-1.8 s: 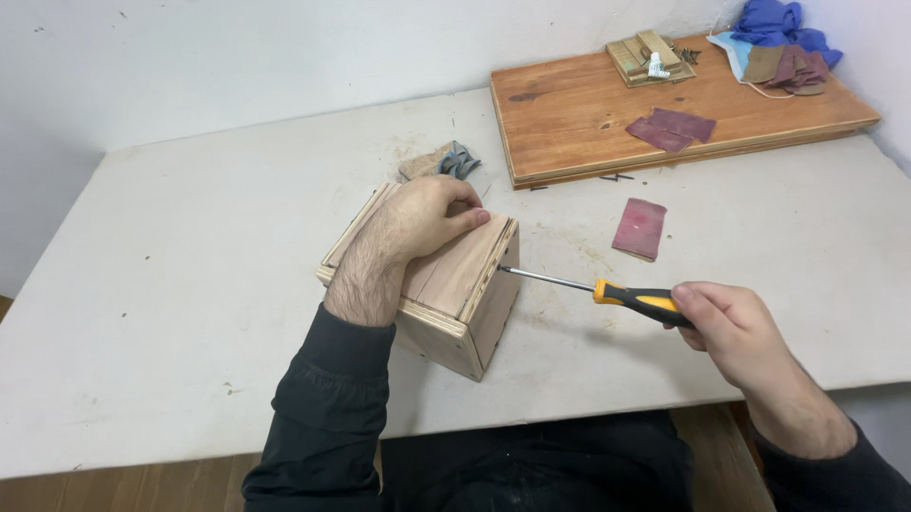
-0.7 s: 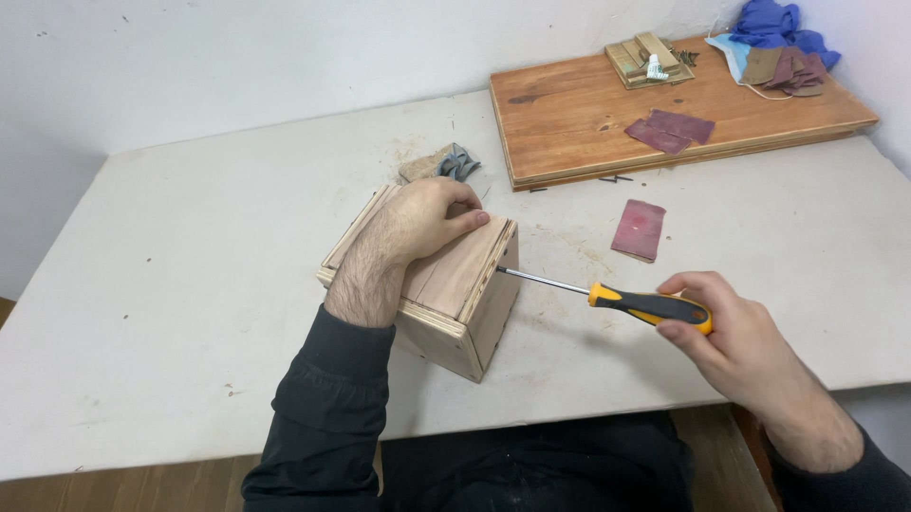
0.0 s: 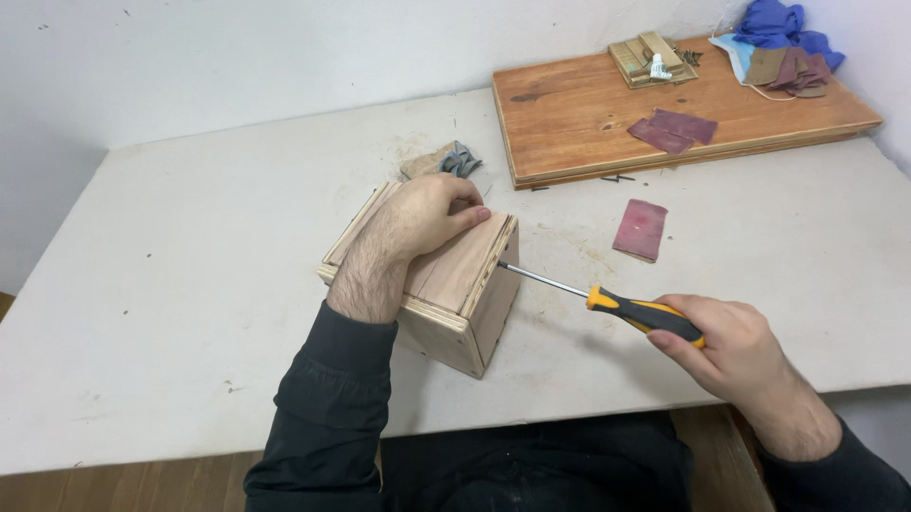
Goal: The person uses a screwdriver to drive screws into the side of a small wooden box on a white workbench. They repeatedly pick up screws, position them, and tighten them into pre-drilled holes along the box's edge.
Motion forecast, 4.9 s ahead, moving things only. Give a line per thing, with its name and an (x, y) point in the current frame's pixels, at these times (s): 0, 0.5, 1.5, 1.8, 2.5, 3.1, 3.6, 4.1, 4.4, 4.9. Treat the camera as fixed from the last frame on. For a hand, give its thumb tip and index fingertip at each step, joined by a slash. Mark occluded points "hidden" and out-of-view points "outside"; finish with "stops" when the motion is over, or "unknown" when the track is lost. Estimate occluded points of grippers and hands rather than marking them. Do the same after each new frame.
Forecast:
yellow and black screwdriver: (604, 300) (608, 286) (609, 295) (608, 289) (631, 275) (655, 261) stops
black screw: (609, 179) (609, 179) (609, 179) (609, 179) (609, 179) (609, 179) (609, 179) (607, 179) (601, 178) (515, 285)
right hand: (658, 334)/(659, 309) (658, 313)/(666, 279) (632, 325)/(663, 299) (651, 311)/(655, 292) (652, 295)/(662, 277) (676, 287)/(694, 270) (628, 195)/(625, 173) (620, 185)/(619, 184) (601, 188)/(612, 190) (522, 302)/(513, 302)

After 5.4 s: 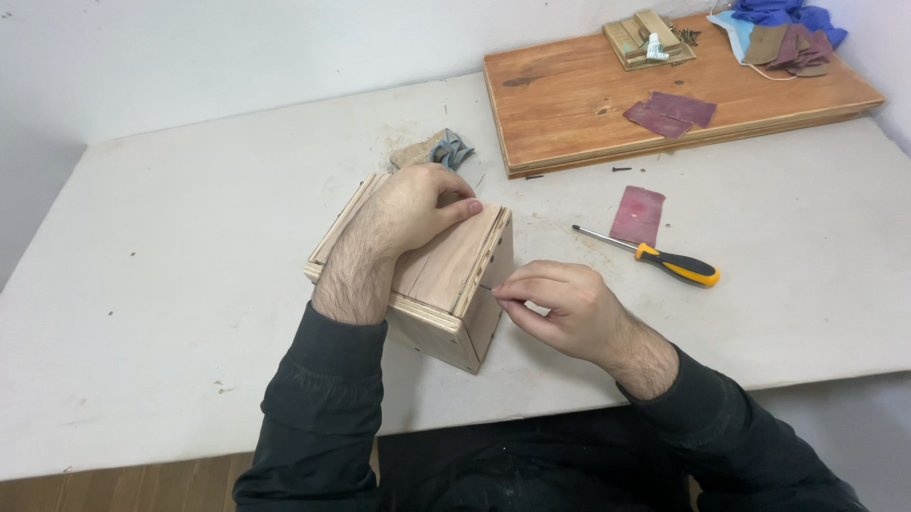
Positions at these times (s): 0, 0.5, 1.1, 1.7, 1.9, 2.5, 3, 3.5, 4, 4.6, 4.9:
yellow and black screwdriver: (648, 253) (648, 253) (648, 253) (648, 253) (648, 253) (648, 253) (648, 253) (648, 253) (652, 254) (652, 293) (630, 321)
right hand: (500, 296)/(491, 295) (495, 289)/(483, 286) (500, 293)/(489, 285) (502, 296)/(498, 285) (499, 296)/(496, 290) (497, 292)/(495, 290) (500, 295)/(497, 285) (495, 292)/(506, 288) (675, 283)/(682, 252) (696, 327)/(711, 290) (682, 353)/(692, 324)

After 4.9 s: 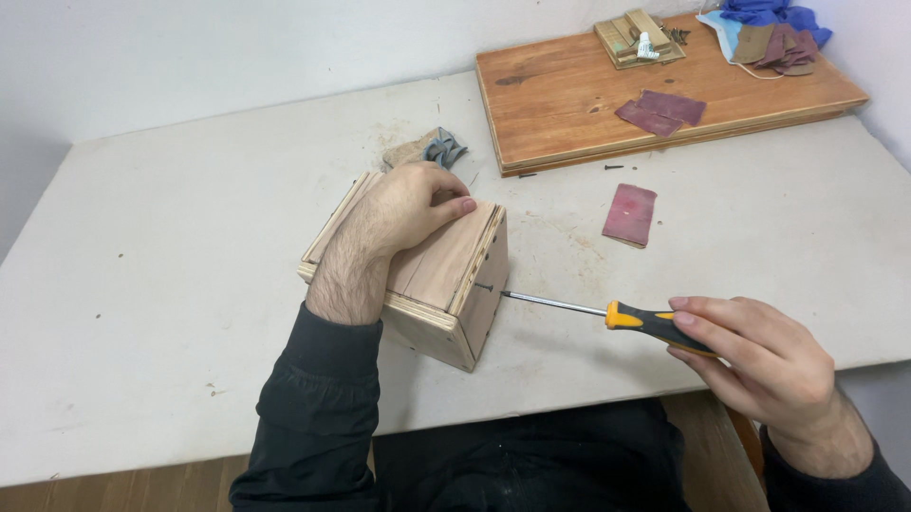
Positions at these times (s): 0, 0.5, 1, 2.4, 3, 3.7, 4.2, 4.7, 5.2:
yellow and black screwdriver: (622, 316) (614, 313) (613, 313) (604, 324) (608, 322) (604, 326) stops
right hand: (674, 346)/(683, 318) (665, 341)/(674, 315) (665, 338)/(670, 316) (681, 343)/(650, 317) (674, 361)/(700, 323) (684, 387)/(680, 350) (666, 359)/(671, 331) (654, 388)/(659, 333) (659, 365)/(655, 334)

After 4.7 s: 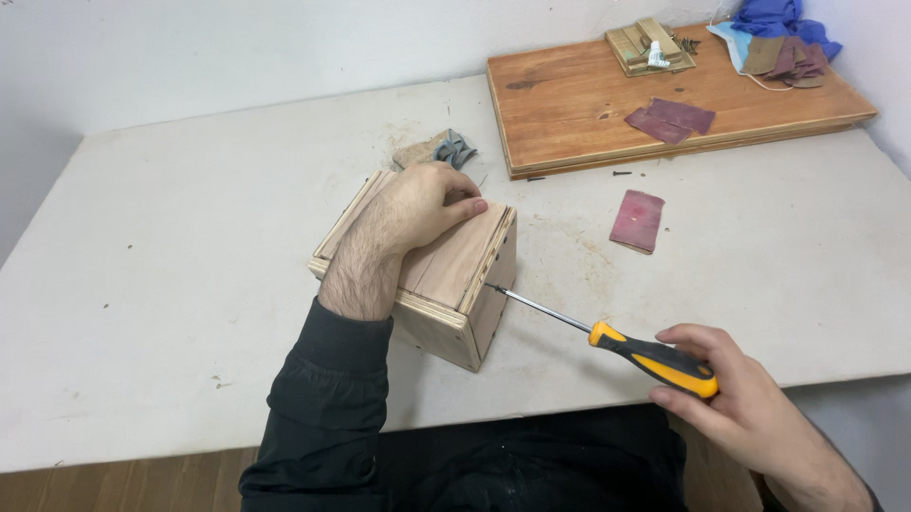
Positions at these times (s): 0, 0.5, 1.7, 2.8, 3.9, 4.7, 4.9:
right hand: (658, 394)/(664, 339) (664, 371)/(660, 341) (661, 390)/(682, 352) (643, 389)/(666, 352) (669, 357)/(658, 348) (667, 356)/(656, 345) (661, 382)/(687, 331)

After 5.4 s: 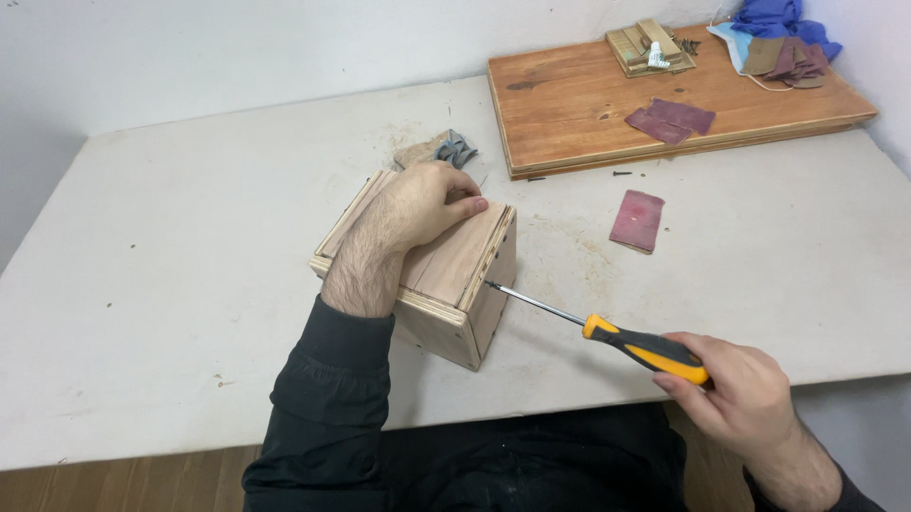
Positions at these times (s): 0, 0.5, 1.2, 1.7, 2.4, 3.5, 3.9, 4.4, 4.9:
right hand: (662, 376)/(671, 340) (653, 381)/(680, 347) (653, 384)/(666, 346) (657, 382)/(659, 340) (651, 384)/(660, 336) (662, 364)/(658, 329) (643, 376)/(659, 337) (645, 385)/(670, 330) (655, 351)/(648, 331)

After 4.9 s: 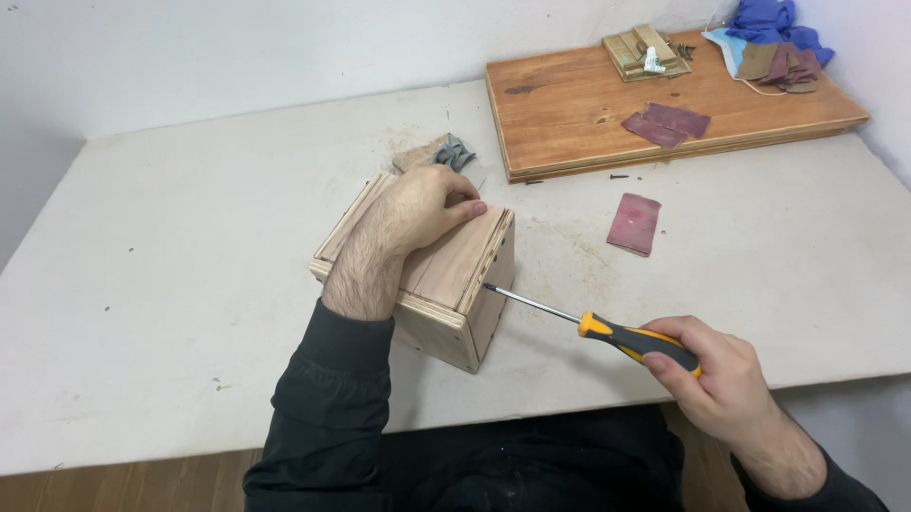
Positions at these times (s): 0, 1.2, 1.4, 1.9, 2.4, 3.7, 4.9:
right hand: (652, 353)/(645, 334) (618, 371)/(645, 348) (628, 360)/(644, 349) (615, 364)/(644, 347) (621, 378)/(634, 344) (625, 361)/(631, 342) (626, 332)/(618, 336)

